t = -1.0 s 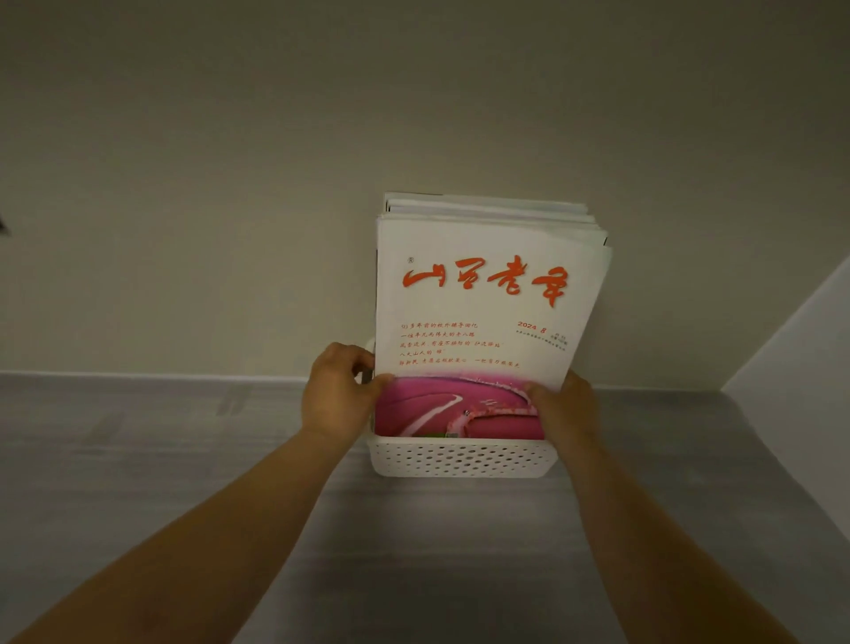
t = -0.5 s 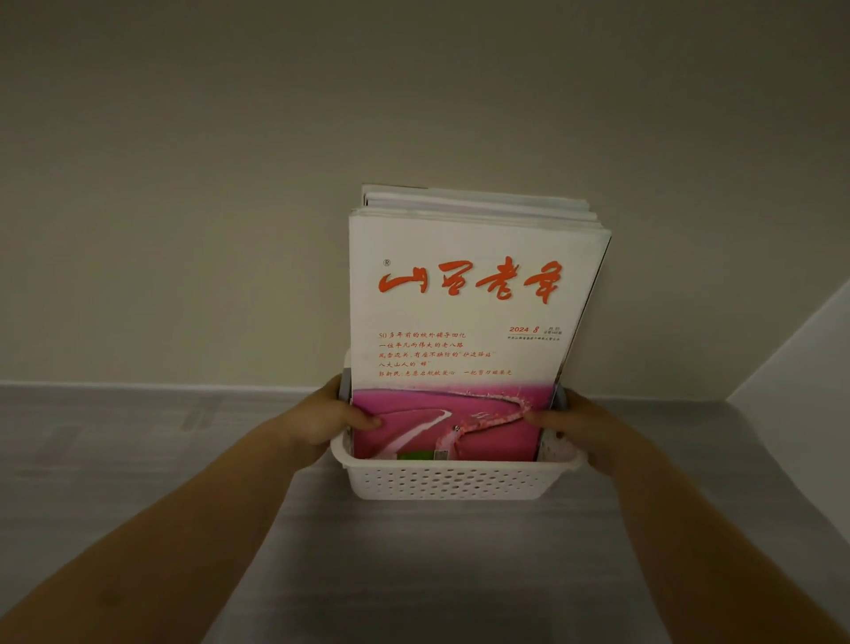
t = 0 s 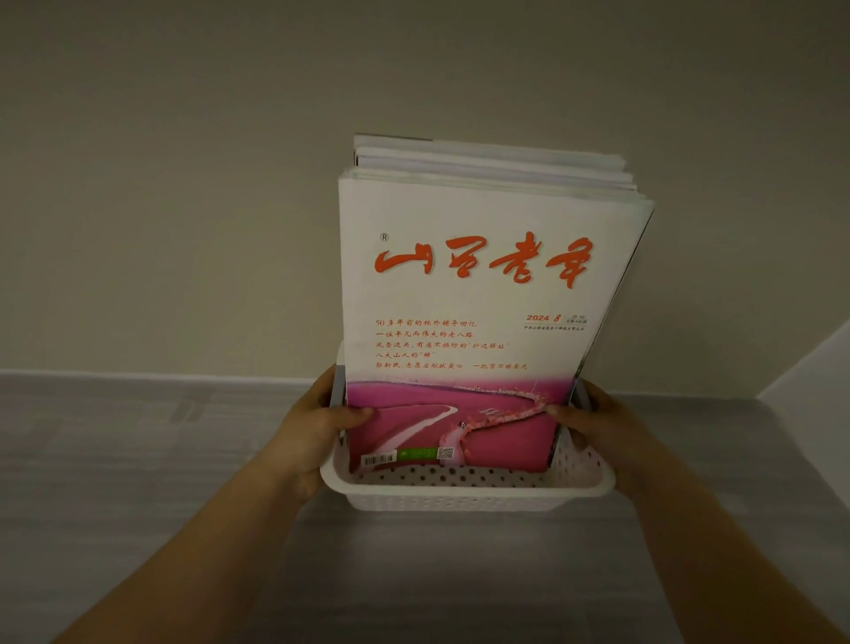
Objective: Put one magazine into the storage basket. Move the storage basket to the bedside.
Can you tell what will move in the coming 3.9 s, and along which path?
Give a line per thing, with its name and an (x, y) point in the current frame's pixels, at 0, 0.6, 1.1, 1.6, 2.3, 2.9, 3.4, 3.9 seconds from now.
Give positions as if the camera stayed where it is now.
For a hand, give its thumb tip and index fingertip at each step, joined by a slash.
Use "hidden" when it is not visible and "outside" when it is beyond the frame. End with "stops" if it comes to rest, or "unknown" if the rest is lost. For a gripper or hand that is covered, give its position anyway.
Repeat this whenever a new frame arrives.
white storage basket with magazines: (465, 445) (349, 490) outside hidden hidden hidden hidden hidden
left hand: (375, 416)/(379, 358) (184, 445)/(160, 395) unknown
right hand: (537, 406)/(539, 385) (463, 407)/(464, 382) outside outside outside outside unknown

